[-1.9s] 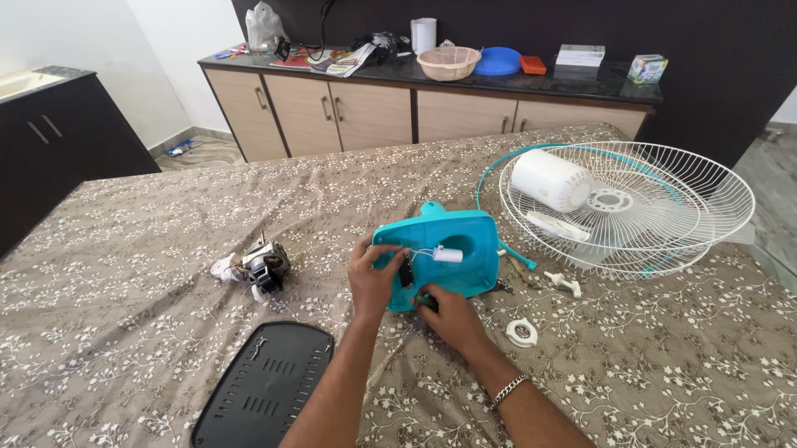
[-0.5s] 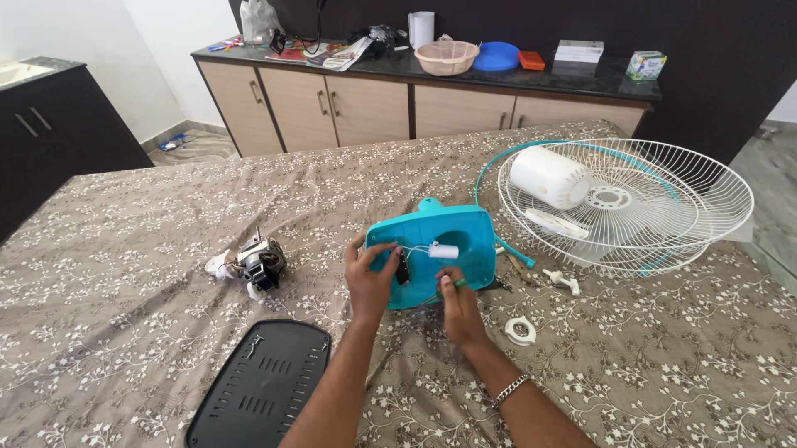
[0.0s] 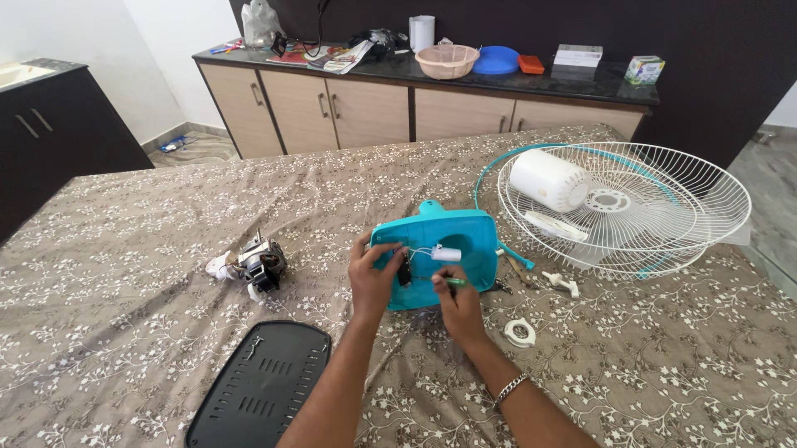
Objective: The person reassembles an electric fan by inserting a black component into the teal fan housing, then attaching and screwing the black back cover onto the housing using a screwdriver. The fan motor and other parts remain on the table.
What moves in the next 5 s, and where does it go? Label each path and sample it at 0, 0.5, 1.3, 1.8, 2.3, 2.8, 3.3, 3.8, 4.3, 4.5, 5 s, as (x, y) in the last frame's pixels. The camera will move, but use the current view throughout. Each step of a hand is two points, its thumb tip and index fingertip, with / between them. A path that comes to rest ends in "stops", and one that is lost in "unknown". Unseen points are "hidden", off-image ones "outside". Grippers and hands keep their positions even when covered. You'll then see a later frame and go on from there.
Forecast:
green-handled screwdriver: (450, 281) (424, 254) (420, 279) (417, 272) hidden hidden hidden hidden hidden hidden hidden
right hand: (435, 278)/(436, 280) (407, 258)/(409, 243) (409, 278)/(412, 269) (402, 272)/(413, 263) (401, 281)/(388, 265) (399, 281)/(386, 271) (402, 282)/(386, 269) (393, 283)/(378, 267) (389, 287)/(374, 274) (395, 284)/(377, 272) (406, 283)/(383, 272)

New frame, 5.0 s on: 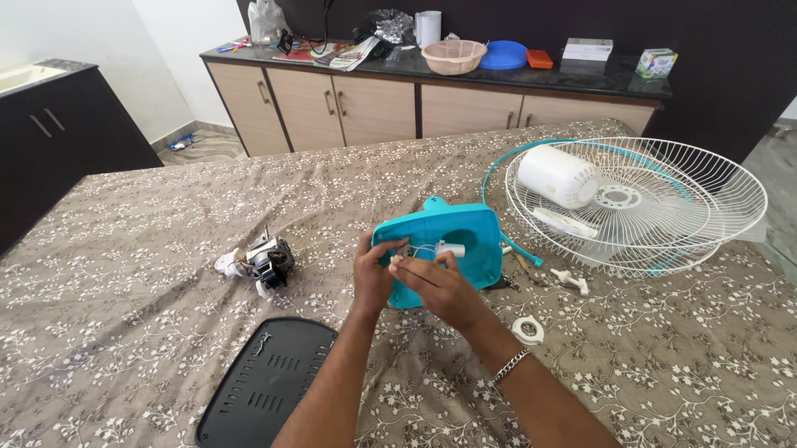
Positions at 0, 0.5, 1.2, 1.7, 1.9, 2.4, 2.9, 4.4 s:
green-handled screwdriver: hidden hidden hidden hidden hidden hidden (417, 265) (413, 295)
left hand: (403, 252)/(404, 240) (403, 255)/(403, 240) (405, 251)/(405, 240) (401, 256)/(402, 240) (402, 254)/(402, 240) (399, 255)/(401, 239) (402, 251)/(400, 239) (333, 315)/(326, 308)
right hand: (414, 280)/(391, 268) (405, 289)/(389, 272) (409, 284)/(391, 273) (411, 283)/(395, 264) (410, 280)/(393, 268) (412, 276)/(396, 261) (413, 274)/(395, 266) (398, 295)/(395, 289)

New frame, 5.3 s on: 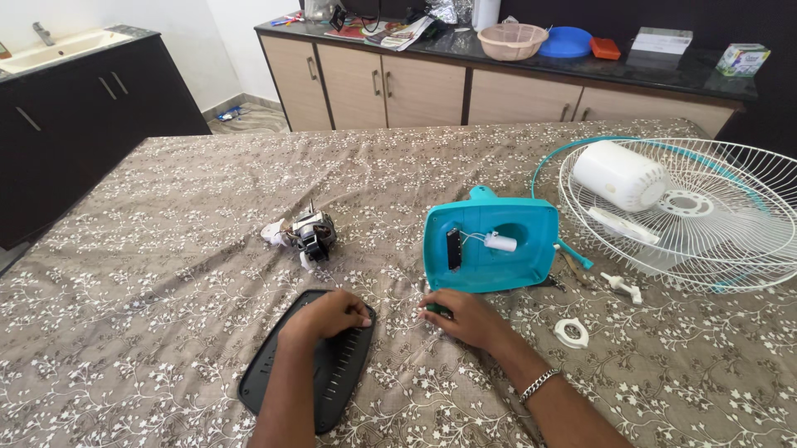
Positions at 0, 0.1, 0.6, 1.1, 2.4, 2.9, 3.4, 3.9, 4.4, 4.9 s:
green-handled screwdriver: (436, 309) (437, 308) (473, 277) (522, 257) (498, 270) (480, 271) stops
left hand: (365, 324)/(364, 318) (368, 319)/(365, 317) (436, 266)/(431, 258) (499, 254)/(497, 244) (455, 273)/(446, 244) (461, 273)/(450, 231) (466, 275)/(449, 233) (465, 277)/(455, 252) (464, 276)/(455, 252) (465, 281)/(465, 265)
right hand: (424, 317)/(424, 304) (424, 315)/(425, 302) (458, 273)/(449, 266) (509, 250)/(501, 252) (487, 274)/(482, 274) (471, 271)/(470, 265) stops

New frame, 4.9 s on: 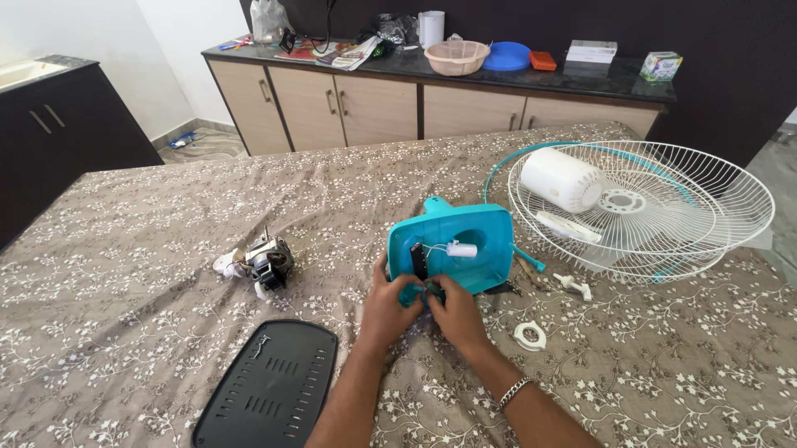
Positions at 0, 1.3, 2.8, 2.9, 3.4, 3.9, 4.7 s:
teal fan housing: (450, 250) (449, 250) (446, 248) (446, 248) (444, 249) (443, 249) (433, 246)
green-handled screwdriver: (433, 289) (467, 272) (454, 291) (452, 291) (450, 291) (450, 289) (430, 311)
left hand: (418, 299)/(417, 283) (424, 293)/(420, 284) (423, 297)/(419, 281) (425, 296)/(416, 284) (422, 292)/(416, 282) (420, 292)/(417, 281) (416, 283)/(391, 264)
right hand: (427, 292)/(429, 282) (466, 275)/(459, 274) (438, 290)/(445, 281) (437, 293)/(445, 283) (437, 292)/(442, 283) (437, 290)/(442, 280) (423, 313)/(424, 300)

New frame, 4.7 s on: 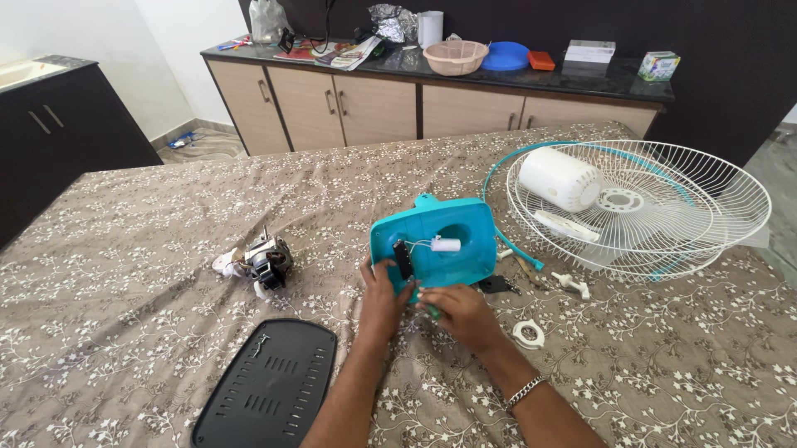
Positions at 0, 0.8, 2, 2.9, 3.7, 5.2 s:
left hand: (416, 282)/(391, 264) (416, 286)/(392, 260) (406, 290)/(406, 281) (410, 287)/(402, 277) (409, 284)/(394, 272) (410, 287)/(395, 279)
right hand: (423, 313)/(424, 299) (414, 317)/(412, 307) (419, 324)/(397, 317) (418, 326)/(397, 317) (416, 327)/(397, 316) (416, 324)/(404, 317)

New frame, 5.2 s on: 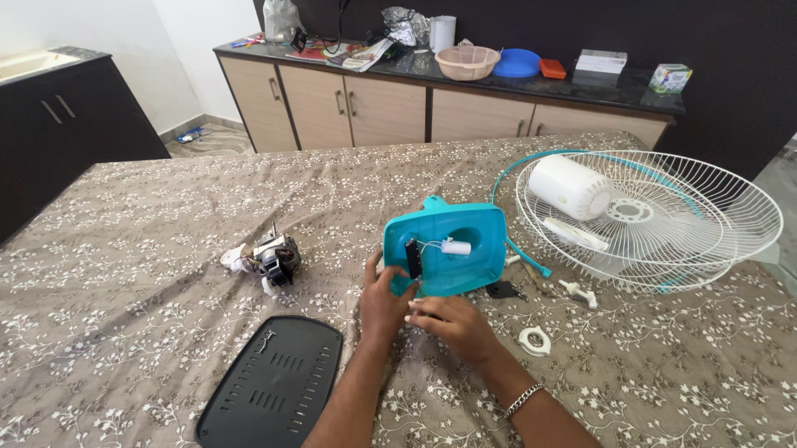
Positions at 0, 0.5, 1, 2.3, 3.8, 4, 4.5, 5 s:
left hand: (417, 287)/(402, 278) (416, 286)/(400, 277) (412, 284)/(398, 276) (379, 280)/(389, 275) (310, 315)/(284, 298) (284, 340)/(250, 329) (291, 317)/(269, 336) (286, 309)/(271, 324)
right hand: (422, 324)/(411, 317) (419, 326)/(405, 313) (423, 321)/(409, 309) (434, 306)/(429, 286) (432, 311)/(443, 309) stops

